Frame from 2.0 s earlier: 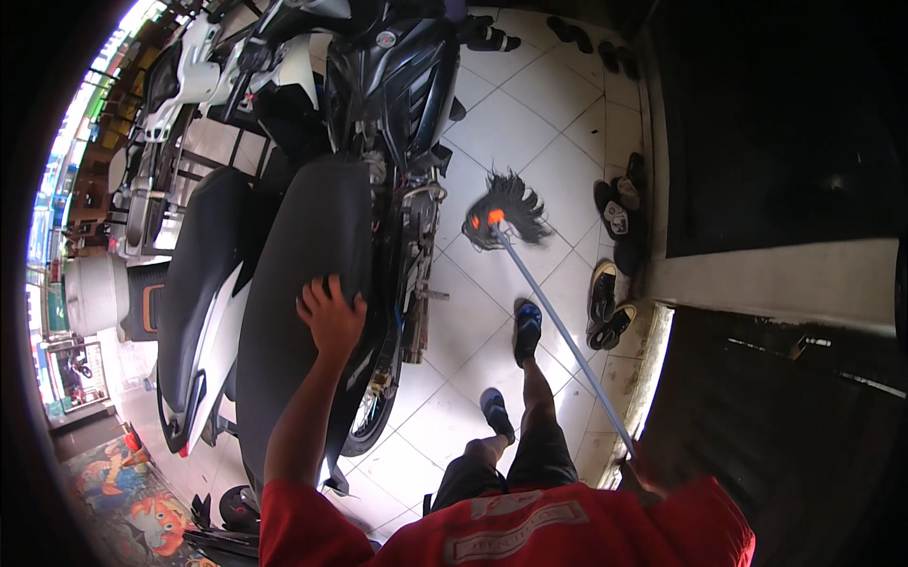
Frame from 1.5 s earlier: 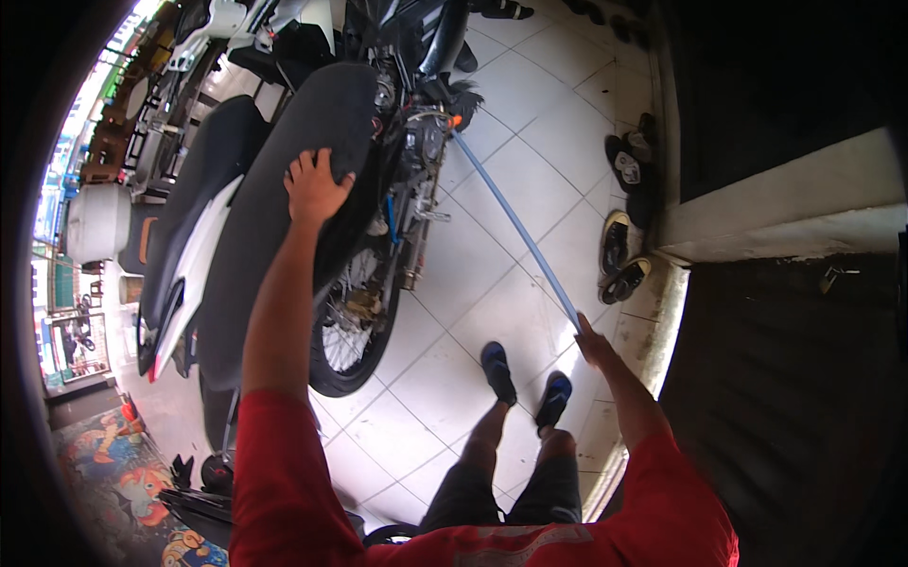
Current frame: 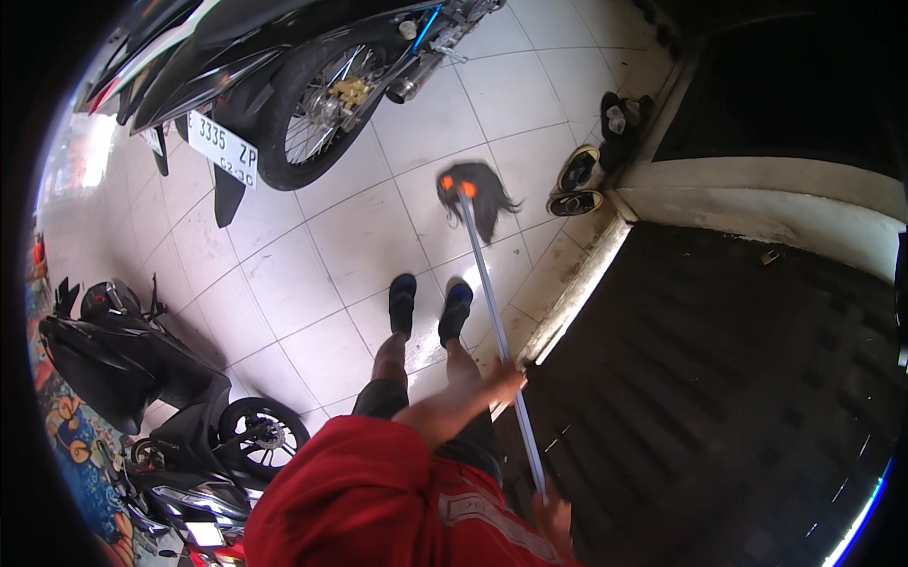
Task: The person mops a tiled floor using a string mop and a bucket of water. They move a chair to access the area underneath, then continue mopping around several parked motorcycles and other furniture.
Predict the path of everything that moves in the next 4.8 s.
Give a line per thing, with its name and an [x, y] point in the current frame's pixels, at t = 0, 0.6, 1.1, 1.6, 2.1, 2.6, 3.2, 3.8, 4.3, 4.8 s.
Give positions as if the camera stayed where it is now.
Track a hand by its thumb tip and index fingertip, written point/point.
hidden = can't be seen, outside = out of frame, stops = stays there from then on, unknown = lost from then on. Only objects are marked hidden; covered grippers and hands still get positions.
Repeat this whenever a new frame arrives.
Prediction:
string mop with blue handle: [497, 319] [540, 377] [555, 420] [428, 358] [387, 404] [378, 471] [387, 474] [413, 462] [423, 479] [432, 474]
left hand: [506, 394]/[509, 386] [567, 431]/[578, 424] [577, 465]/[580, 453] [458, 390]/[461, 383] [425, 415]/[425, 405] [383, 486]/[378, 486] [395, 476]/[383, 472] [428, 462]/[412, 461] [435, 482]/[419, 483] [448, 484]/[438, 483]
right hand: [538, 495]/[549, 476] [603, 529]/[615, 530] [607, 556]/[618, 559] [510, 500]/[521, 488] [466, 546]/[480, 533] [477, 542]/[455, 522] [354, 548]/[350, 531] [377, 540]/[370, 529] [399, 544]/[391, 536] [477, 509]/[475, 503]

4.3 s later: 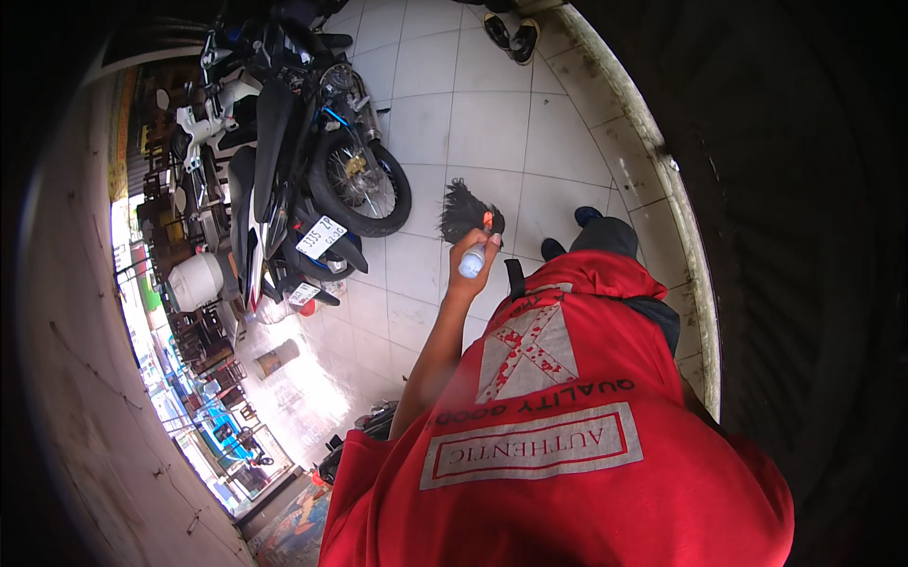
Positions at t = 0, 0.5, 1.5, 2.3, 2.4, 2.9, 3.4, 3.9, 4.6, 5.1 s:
string mop with blue handle: [480, 241] [494, 236] [410, 289] [410, 316] [403, 317] [556, 264] [620, 274] [632, 264] [599, 386] [508, 387]
left hand: [497, 238]/[487, 250] [527, 238]/[518, 244] [454, 296]/[456, 288] [451, 324]/[448, 311] [443, 325]/[440, 312] [602, 353]/[609, 351] [635, 361]/[640, 362] [628, 342]/[632, 341] [548, 415]/[549, 420] [441, 400]/[442, 405]
right hand: [643, 396]/[636, 395] [681, 285]/[680, 281] [470, 320]/[464, 304] [456, 339]/[450, 327] [447, 336]/[439, 324] [598, 430]/[614, 403] [626, 442]/[642, 420] [623, 425]/[646, 403] [495, 452]/[515, 452] [389, 436]/[404, 437]

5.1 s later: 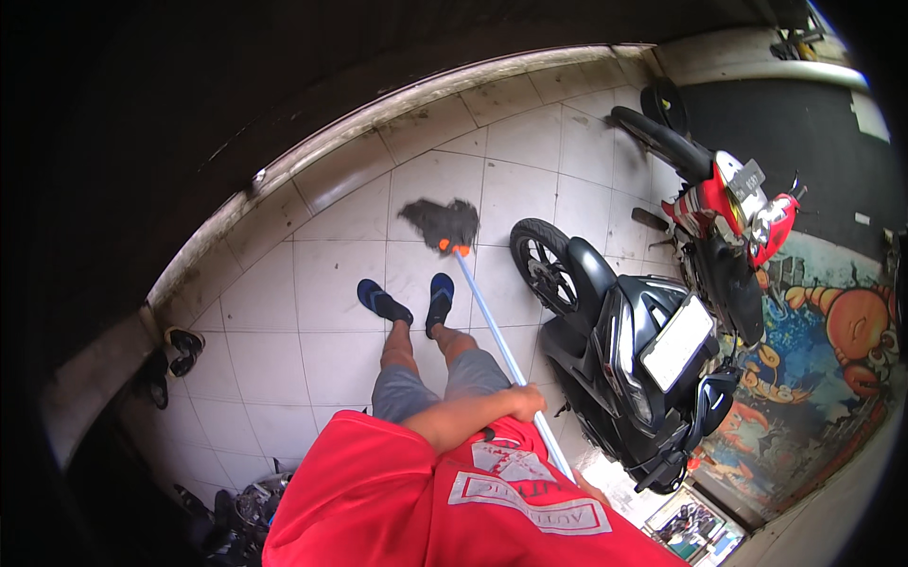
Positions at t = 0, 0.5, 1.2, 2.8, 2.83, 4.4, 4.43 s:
string mop with blue handle: [501, 340] [528, 252] [473, 302] [489, 419] [484, 418] [552, 463] [551, 462]
left hand: [528, 420]/[537, 416] [525, 298]/[530, 299] [498, 363]/[501, 353] [536, 461]/[535, 452] [527, 455]/[525, 446] [557, 497]/[561, 494] [559, 496]/[562, 492]
right hand: [567, 491]/[573, 468] [530, 381]/[539, 362] [546, 441]/[550, 415] [584, 520]/[586, 501] [576, 517]/[578, 498] [582, 547]/[587, 535] [586, 546]/[590, 533]

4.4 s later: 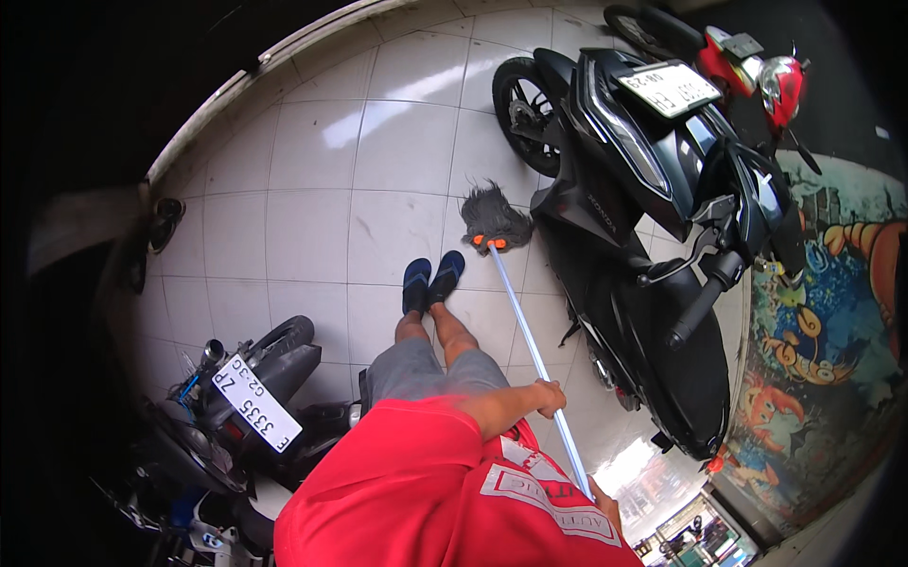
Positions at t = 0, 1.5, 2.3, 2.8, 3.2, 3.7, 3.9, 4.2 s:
string mop with blue handle: [529, 337] [456, 356] [510, 421] [587, 424] [587, 450] [533, 483] [594, 473] [569, 483]
left hand: [544, 409]/[551, 407] [490, 363]/[492, 357] [541, 414]/[542, 410] [617, 411]/[624, 406] [611, 437]/[611, 434] [555, 456]/[559, 453] [618, 460]/[622, 454] [593, 466]/[593, 463]
right hand: [580, 497]/[589, 472] [568, 422]/[569, 404] [613, 474]/[618, 462] [677, 472]/[681, 466] [665, 490]/[668, 483] [621, 502]/[622, 498] [657, 521]/[659, 515] [639, 523]/[641, 516]

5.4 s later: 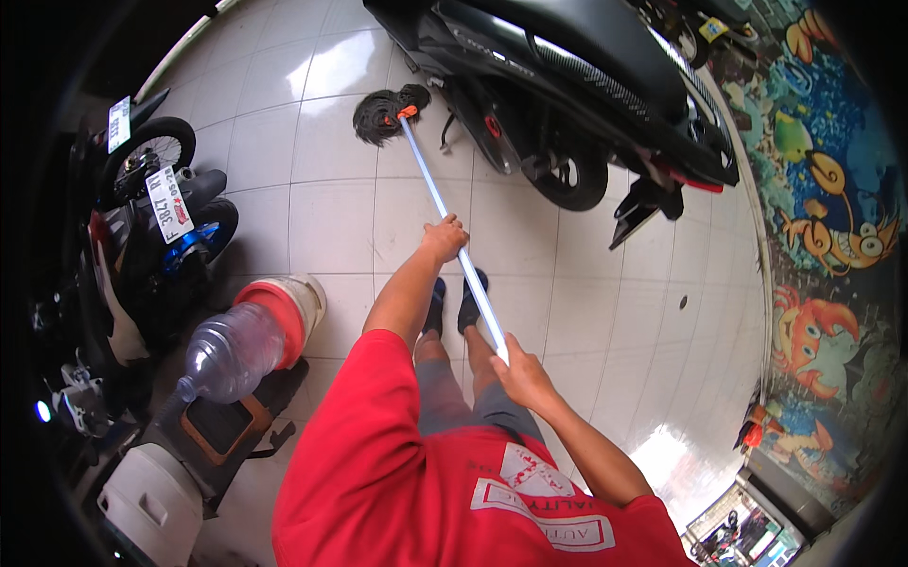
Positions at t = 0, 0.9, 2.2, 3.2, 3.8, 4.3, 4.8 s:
string mop with blue handle: [440, 206] [384, 286] [453, 434] [506, 458] [637, 435] [489, 507] [625, 426]
left hand: [458, 250]/[465, 247] [417, 317]/[424, 312] [488, 420]/[491, 413] [515, 433]/[514, 431] [657, 421]/[656, 419] [496, 486]/[495, 480] [625, 420]/[632, 415]
right hand: [505, 363]/[514, 343] [490, 414]/[497, 394] [578, 479]/[580, 469] [607, 476]/[605, 468] [708, 499]/[715, 489] [577, 516]/[574, 511] [669, 498]/[675, 488]

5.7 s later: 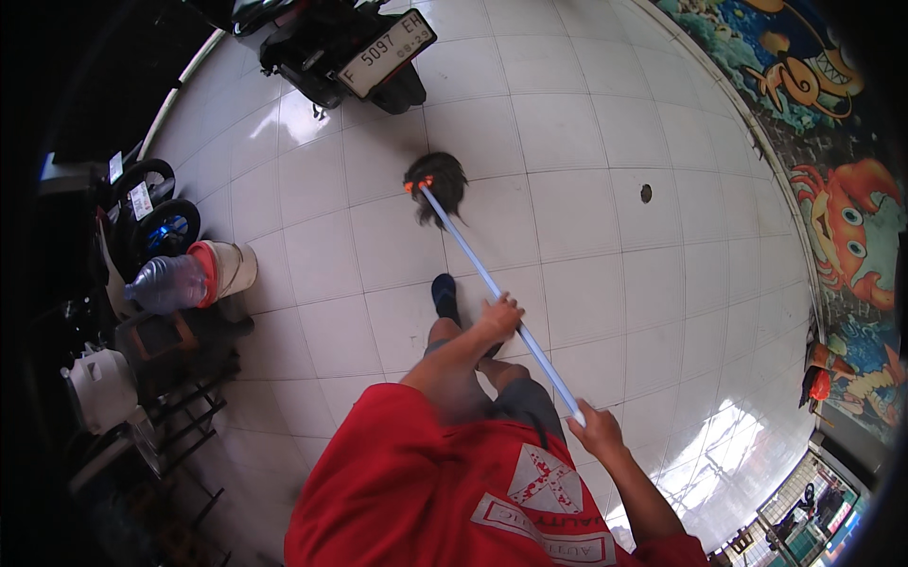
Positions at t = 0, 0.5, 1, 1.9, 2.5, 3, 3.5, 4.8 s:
string mop with blue handle: [485, 276] [440, 173] [544, 149] [567, 52] outside outside outside outside
left hand: [511, 329]/[519, 317] [489, 237]/[494, 224] [603, 241]/[612, 230] [323, 308]/[321, 316] outside outside outside outside
right hand: [568, 419]/[576, 402] [532, 273]/[542, 263] [653, 272]/[657, 267] [702, 109]/[691, 101] outside outside outside outside

